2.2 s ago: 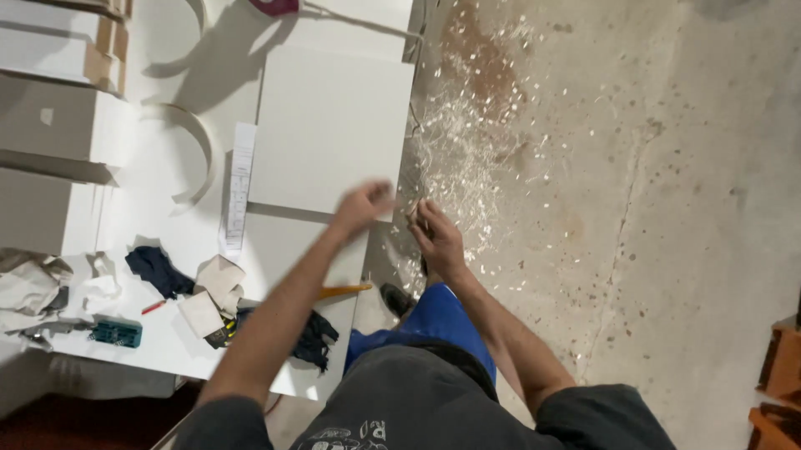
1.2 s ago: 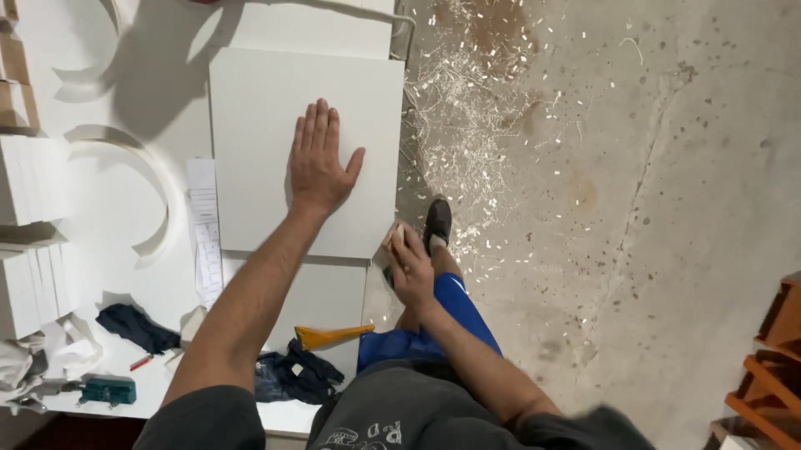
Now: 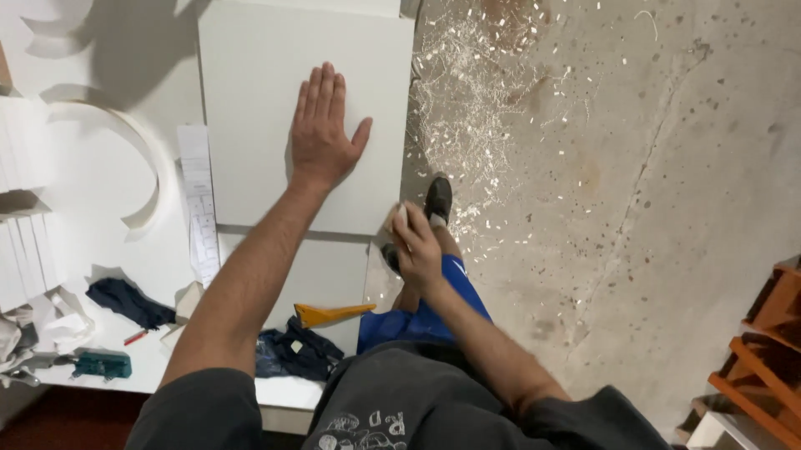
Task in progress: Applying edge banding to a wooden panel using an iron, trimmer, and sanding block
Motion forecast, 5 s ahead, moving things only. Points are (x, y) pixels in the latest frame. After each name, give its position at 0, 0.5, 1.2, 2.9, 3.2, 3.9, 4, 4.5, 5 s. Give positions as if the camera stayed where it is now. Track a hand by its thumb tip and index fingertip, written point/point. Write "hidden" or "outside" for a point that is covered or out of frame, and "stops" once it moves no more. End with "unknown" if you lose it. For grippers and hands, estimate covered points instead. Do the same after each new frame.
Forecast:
brown sandpaper block: (398, 219) (403, 143) (398, 174) (387, 219) outside (326, 255) stops
yellow scraper: (328, 314) (328, 314) (328, 314) (328, 314) (328, 314) (310, 319) (312, 315) (379, 264) (377, 267)
right hand: (402, 217)/(401, 194) (398, 165)/(396, 150) (397, 174)/(393, 158) (386, 222)/(381, 203) (401, 16)/(393, 4) (312, 313)/(310, 296) (316, 330)/(317, 303) (380, 269)/(376, 275) (375, 271)/(370, 271)

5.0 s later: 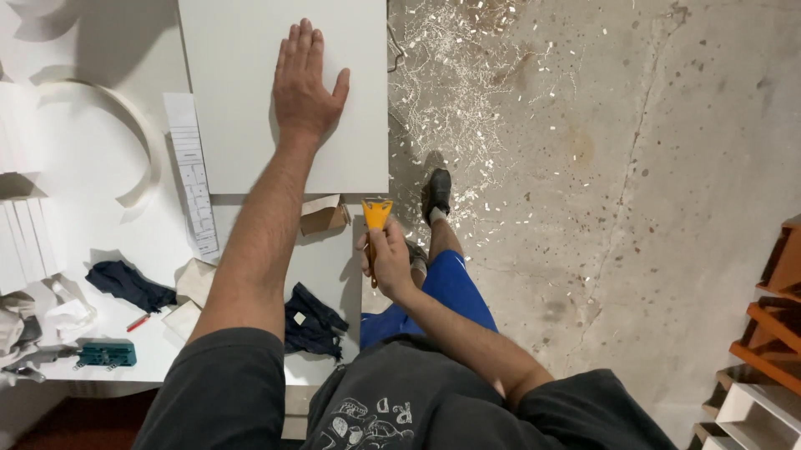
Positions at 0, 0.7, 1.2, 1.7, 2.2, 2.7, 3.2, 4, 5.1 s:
yellow scraper: (376, 224) (384, 126) (386, 24) outside (450, 99) (372, 218) (321, 272) (329, 272) (329, 272)
left hand: (344, 70)/(317, 31) (346, 68)/(318, 27) (348, 67)/(320, 28) (347, 66)/(320, 28) (420, 61)/(422, 60) (298, 210)/(300, 209) (256, 264)/(252, 280) (342, 81)/(306, 50) (338, 80)/(306, 51)
right hand: (374, 225)/(369, 227) (382, 122)/(379, 130) (386, 16)/(381, 27) outside/(390, 9) (455, 101)/(444, 96) (384, 227)/(371, 209) (338, 247)/(335, 248) outside/(367, 13) (377, 121)/(382, 118)

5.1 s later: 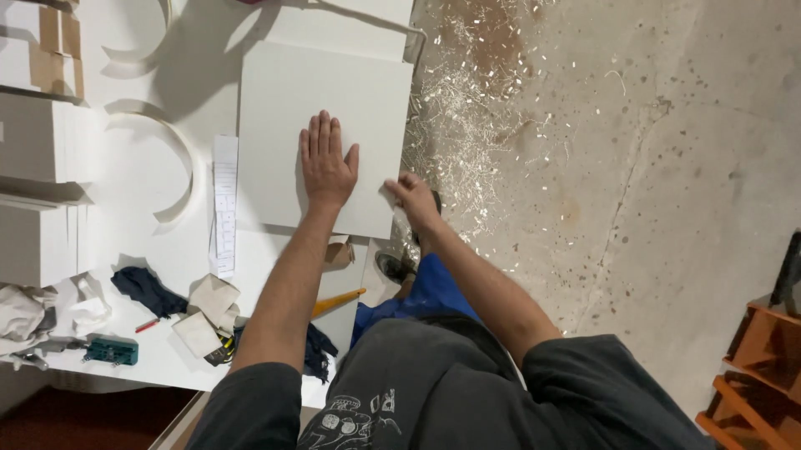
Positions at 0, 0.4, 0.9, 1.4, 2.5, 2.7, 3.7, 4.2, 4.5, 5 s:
white square wooden panel: (323, 140) (323, 140) (315, 135) (301, 152) (334, 139) stops
teal edge trimmer: outside outside outside outside outside outside (410, 249) (401, 238) (408, 214) (440, 33)
left hand: (358, 144)/(335, 119) (332, 166)/(310, 142) (271, 141)/(229, 130) (137, 99)/(176, 75) (294, 137)/(260, 106) (368, 123)/(336, 84) (374, 120)/(338, 82) (372, 122)/(340, 85) (377, 122)/(350, 83) (380, 128)/(360, 88)
right hand: (386, 181)/(390, 178) (388, 227)/(388, 212) (356, 145)/(374, 156) (436, 124)/(447, 111) (401, 129)/(406, 143) (413, 11)/(408, 25) (414, 239)/(416, 226) (402, 231)/(407, 217) (407, 202)/(413, 190) (440, 17)/(446, 16)

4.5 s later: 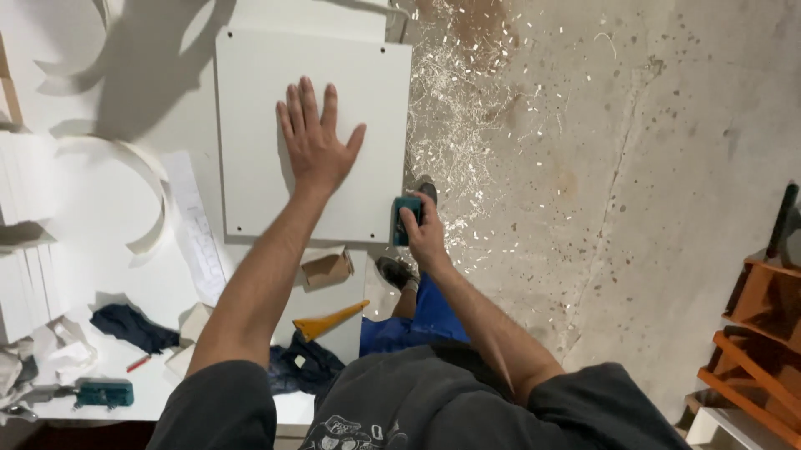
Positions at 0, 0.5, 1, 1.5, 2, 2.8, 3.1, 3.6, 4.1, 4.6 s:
brown sandpaper block: (327, 269) (327, 269) (327, 269) (327, 269) (327, 269) (330, 286) (372, 282) (434, 217) (406, 237) (404, 177)
teal edge trimmer: (407, 220) (425, 17) outside outside hidden hidden hidden hidden hidden hidden
left hand: (365, 125)/(329, 84) (368, 131)/(341, 88) (369, 127)/(343, 87) (366, 125)/(341, 87) (353, 123)/(334, 95) (332, 286)/(329, 278) (369, 290)/(368, 277) (386, 210)/(377, 187) (372, 133)/(342, 92) (372, 132)/(347, 91)
right hand: (405, 208)/(410, 194) outside outside (456, 34)/(451, 30) (354, 286)/(340, 255) (338, 308)/(329, 279) (371, 318)/(362, 271) (431, 239)/(432, 215) (401, 246)/(408, 224) (400, 187)/(403, 166)

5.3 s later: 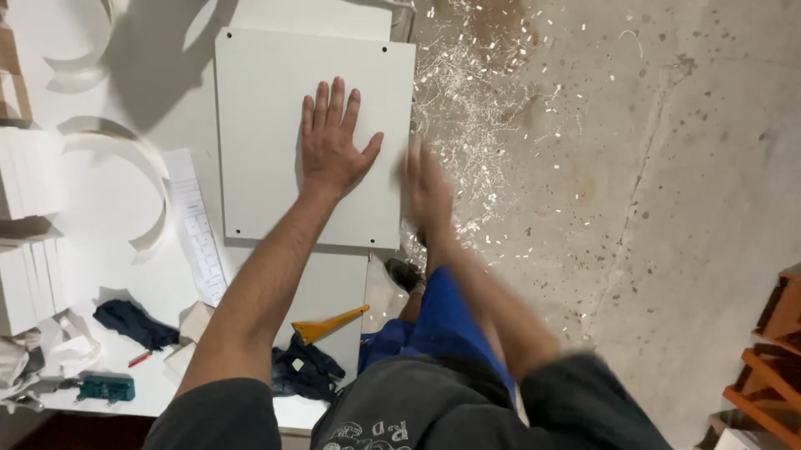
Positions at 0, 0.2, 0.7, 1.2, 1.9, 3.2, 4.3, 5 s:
brown sandpaper block: (412, 156) (411, 150) (419, 45) (405, 224) (400, 236) (327, 267) stops
yellow scraper: (325, 326) (325, 326) (325, 326) (325, 326) (325, 326) (315, 336) (375, 268) (387, 242)
right hand: (410, 162)/(414, 135) (406, 159)/(404, 139) (411, 65)/(415, 41) (406, 224)/(411, 199) (402, 237)/(400, 217) (320, 333)/(327, 324) (369, 272)/(366, 274) (382, 240)/(379, 243)

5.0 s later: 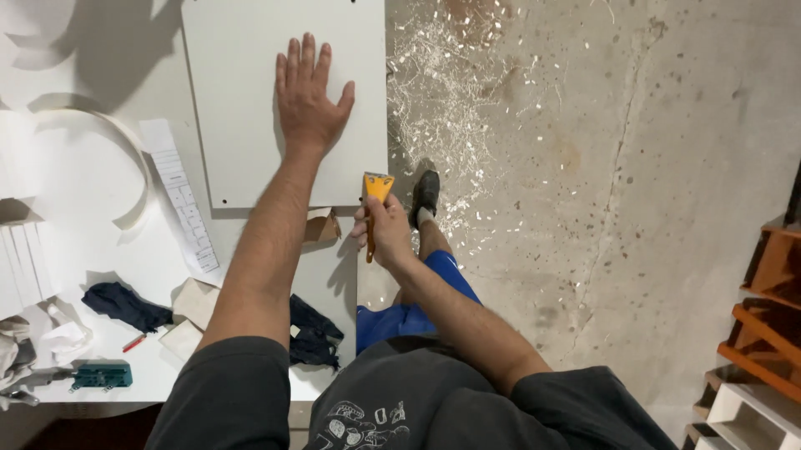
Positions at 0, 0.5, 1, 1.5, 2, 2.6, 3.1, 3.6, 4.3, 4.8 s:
brown sandpaper block: (322, 226) (322, 226) (322, 226) (322, 226) (322, 226) (322, 226) (309, 226) (339, 255) (397, 188) (397, 175)
yellow scraper: (376, 198) (379, 105) (384, 29) (440, 74) (490, 155) (319, 271) (332, 269) stops
left hand: (349, 82)/(325, 43) (352, 82)/(328, 43) (350, 80)/(329, 40) (350, 68)/(340, 49) (504, 83)/(497, 84) (404, 264)/(396, 265) (306, 315)/(308, 316) (343, 257)/(336, 233) (350, 75)/(312, 34) (352, 78)/(314, 34)
right hand: (370, 195)/(368, 199) (374, 101)/(371, 109) (381, 23)/(378, 32) (436, 78)/(434, 81) (486, 166)/(489, 155) (332, 289)/(331, 273) (300, 235)/(292, 210) (346, 266)/(328, 249) (392, 201)/(398, 180) (392, 187)/(395, 171)

